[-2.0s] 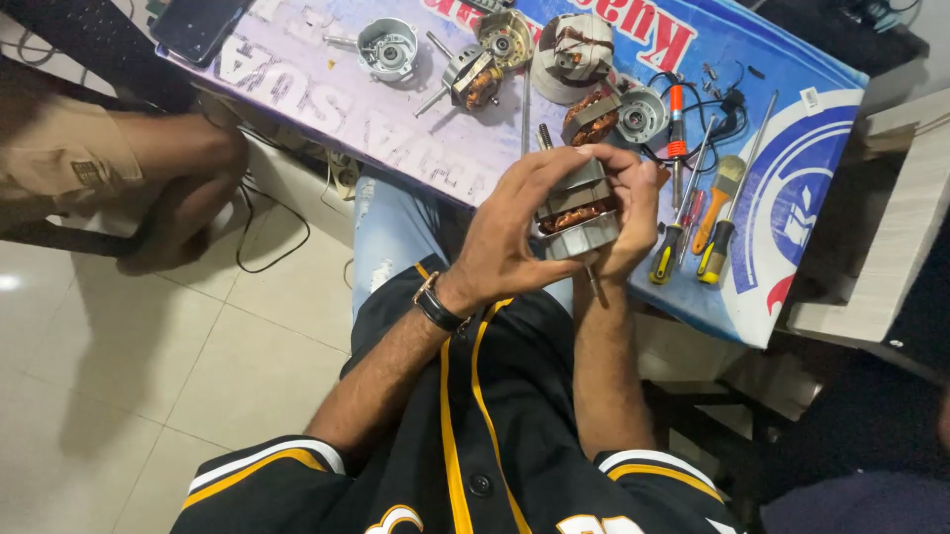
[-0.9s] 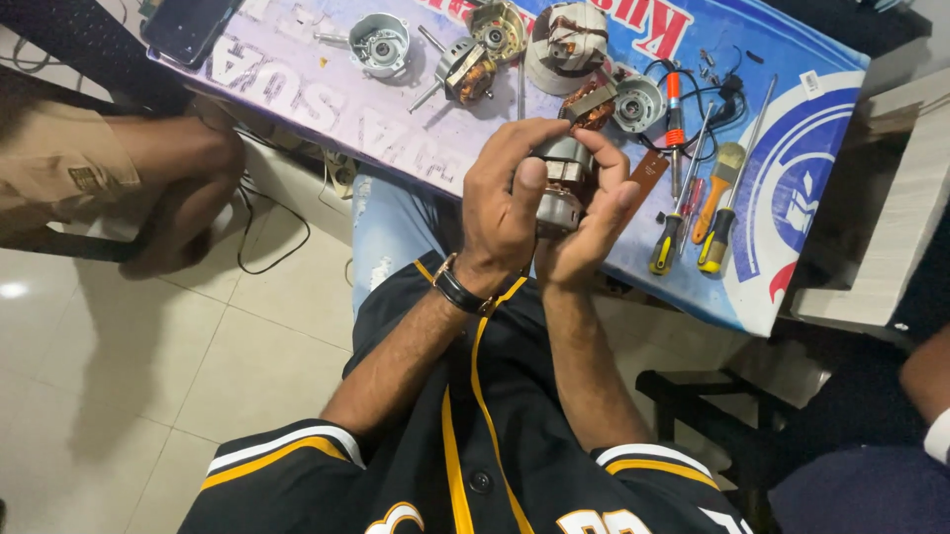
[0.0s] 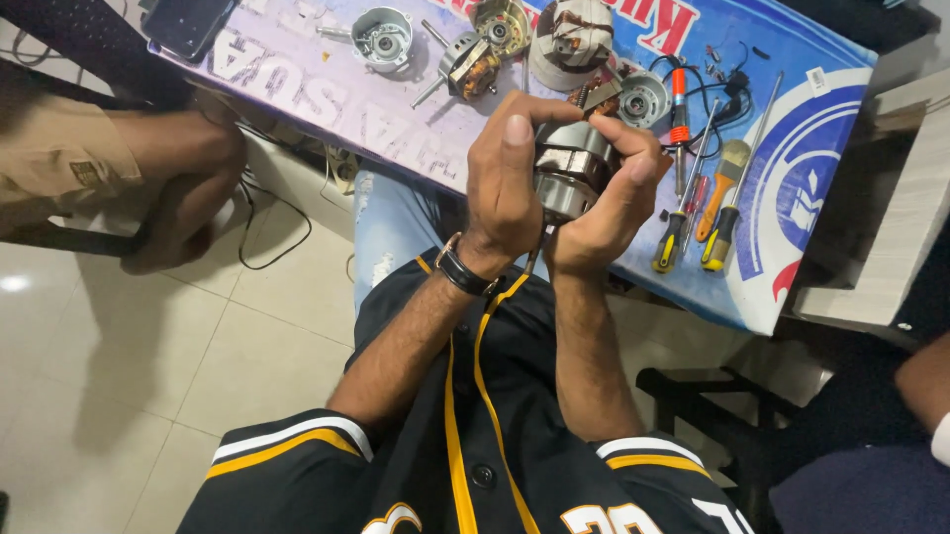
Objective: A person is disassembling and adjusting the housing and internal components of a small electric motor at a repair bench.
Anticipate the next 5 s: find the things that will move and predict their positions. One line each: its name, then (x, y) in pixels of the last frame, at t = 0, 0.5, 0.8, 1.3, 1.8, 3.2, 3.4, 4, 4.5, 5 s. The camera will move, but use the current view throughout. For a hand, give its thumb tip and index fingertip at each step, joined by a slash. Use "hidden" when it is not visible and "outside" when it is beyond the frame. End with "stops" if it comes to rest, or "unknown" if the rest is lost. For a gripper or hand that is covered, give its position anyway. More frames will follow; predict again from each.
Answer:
assembled silver electric motor: (568, 172) (561, 164) (571, 172) (546, 168) (535, 156) (523, 161) (531, 169) (582, 154) (564, 152) (469, 157)
left hand: (514, 122)/(573, 121) (513, 109)/(558, 125) (521, 106)/(545, 129) (513, 100)/(565, 128) (502, 107)/(536, 119) (487, 104)/(531, 123) (497, 113)/(543, 136) (577, 220)/(534, 124) (567, 203)/(535, 117) (475, 184)/(454, 129)
right hand: (650, 168)/(597, 124) (643, 137)/(579, 123) (678, 125)/(582, 115) (606, 162)/(602, 114) (529, 197)/(580, 142) (525, 191)/(570, 146) (537, 213)/(580, 101) (597, 174)/(597, 125) (592, 186)/(574, 119) (572, 188)/(573, 167)

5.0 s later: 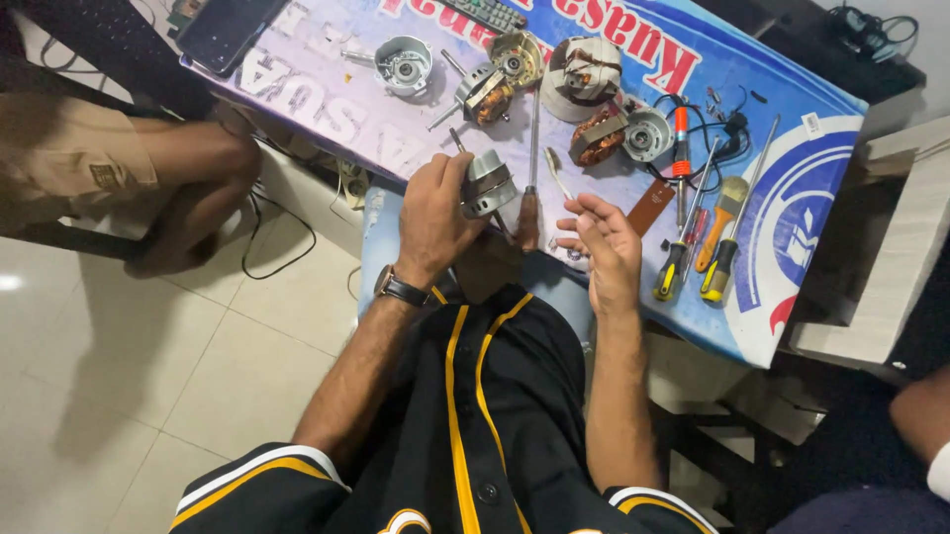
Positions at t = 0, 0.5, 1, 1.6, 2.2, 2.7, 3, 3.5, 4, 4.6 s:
assembled silver electric motor: (484, 184) (493, 146) (491, 141) (491, 141) (479, 157) (480, 161) (493, 143) stops
left hand: (487, 210)/(472, 157) (496, 173)/(474, 119) (505, 174)/(468, 106) (504, 172)/(474, 119) (505, 166)/(473, 157) (503, 173)/(478, 146) (514, 172)/(477, 123) stops
right hand: (582, 219)/(582, 198) (553, 226)/(562, 207) (562, 197)/(554, 193) (559, 186)/(561, 179) (394, 53)/(384, 53) (389, 68)/(393, 70) (448, 41)/(450, 30) (545, 142)/(545, 136) (522, 141)/(531, 138) (526, 141)/(528, 140)

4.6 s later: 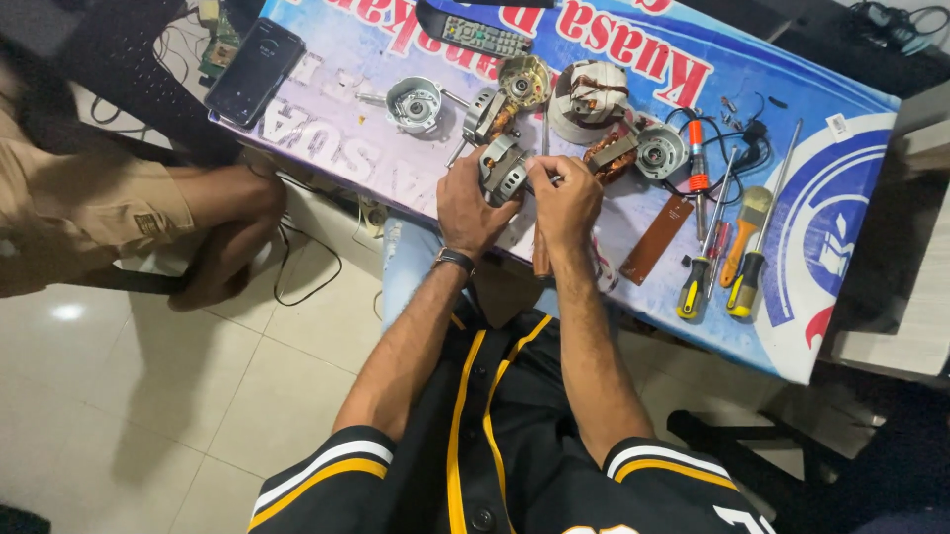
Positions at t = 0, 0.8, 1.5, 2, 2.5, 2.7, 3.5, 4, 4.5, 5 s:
left hand: (522, 189)/(485, 153) (519, 195)/(486, 153) (512, 203)/(483, 151) (511, 204)/(483, 151) (509, 205)/(483, 152) (511, 204)/(483, 151) (528, 208)/(495, 158) (522, 213)/(495, 156) stops
right hand: (529, 164)/(532, 163) (521, 164)/(528, 136) (513, 167)/(501, 147) (511, 169)/(499, 142) (511, 167)/(500, 147) (512, 167)/(501, 148) (525, 180)/(533, 177) (527, 177)/(532, 173) (518, 177)/(527, 158) (522, 177)/(516, 156)

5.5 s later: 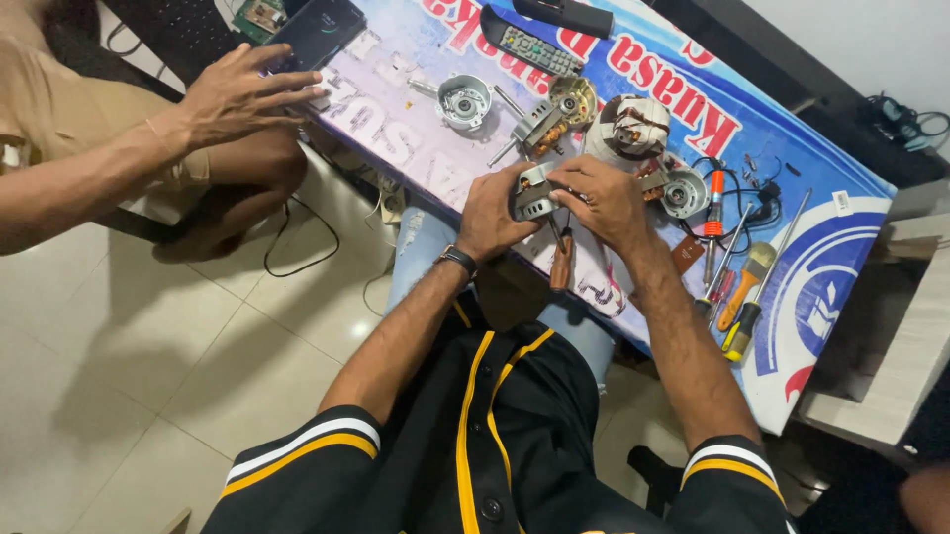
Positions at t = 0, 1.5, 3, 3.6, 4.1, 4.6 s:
assembled silver electric motor: (534, 193) (565, 186) (566, 191) (568, 191) (569, 191) (582, 194)
left hand: (544, 223)/(532, 163) (572, 212)/(546, 162) (443, 90)/(450, 101) (452, 89)/(458, 90) (502, 116)/(503, 112) (576, 194)/(572, 179)
right hand: (550, 189)/(547, 178) (551, 187)/(583, 172) (571, 186)/(585, 174) stops

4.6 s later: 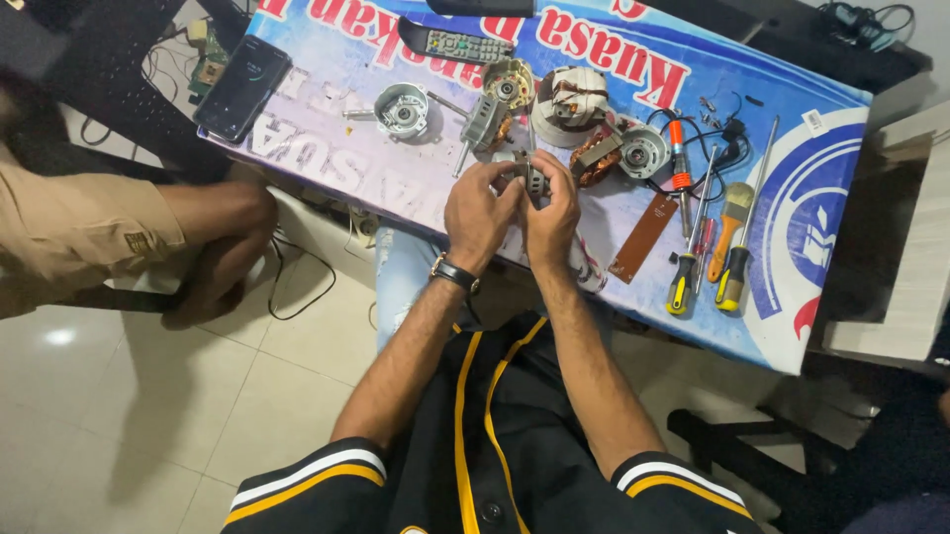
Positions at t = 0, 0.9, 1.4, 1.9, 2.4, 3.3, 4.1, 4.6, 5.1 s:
assembled silver electric motor: (528, 179) (517, 179) (525, 178) (495, 188) (504, 183) (513, 176) stops
left hand: (521, 181)/(515, 167) (511, 180)/(510, 167) (510, 182)/(508, 167) (502, 188)/(496, 185) (508, 182)/(504, 166) (380, 44)/(370, 30) (370, 53)/(370, 59) (403, 104)/(394, 109) (389, 105)/(387, 118)
right hand: (517, 179)/(530, 162) (532, 168)/(533, 164) (550, 168)/(550, 165) (439, 108)/(444, 113) (515, 157)/(527, 135) (511, 175)/(532, 146) stops

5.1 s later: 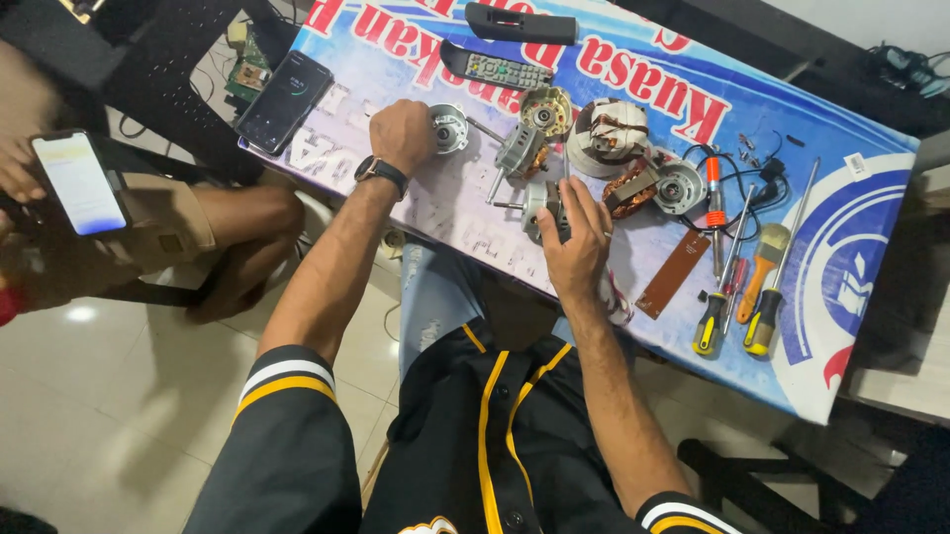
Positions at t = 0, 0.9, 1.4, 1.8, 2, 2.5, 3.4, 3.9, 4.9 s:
left hand: (421, 126)/(418, 138) (422, 123)/(423, 139) (410, 104)/(407, 121) (425, 127)/(412, 130) (421, 116)/(417, 127) (410, 99)/(403, 112) (578, 188)/(579, 182) (565, 197)/(566, 142) (561, 214)/(570, 163)
right hand: (542, 209)/(564, 182) (542, 211)/(564, 183) (542, 211)/(565, 182) (542, 209)/(564, 182) (542, 210)/(563, 181) (548, 207)/(570, 180) (570, 201)/(579, 180) (589, 208)/(592, 223) (580, 202)/(574, 193)

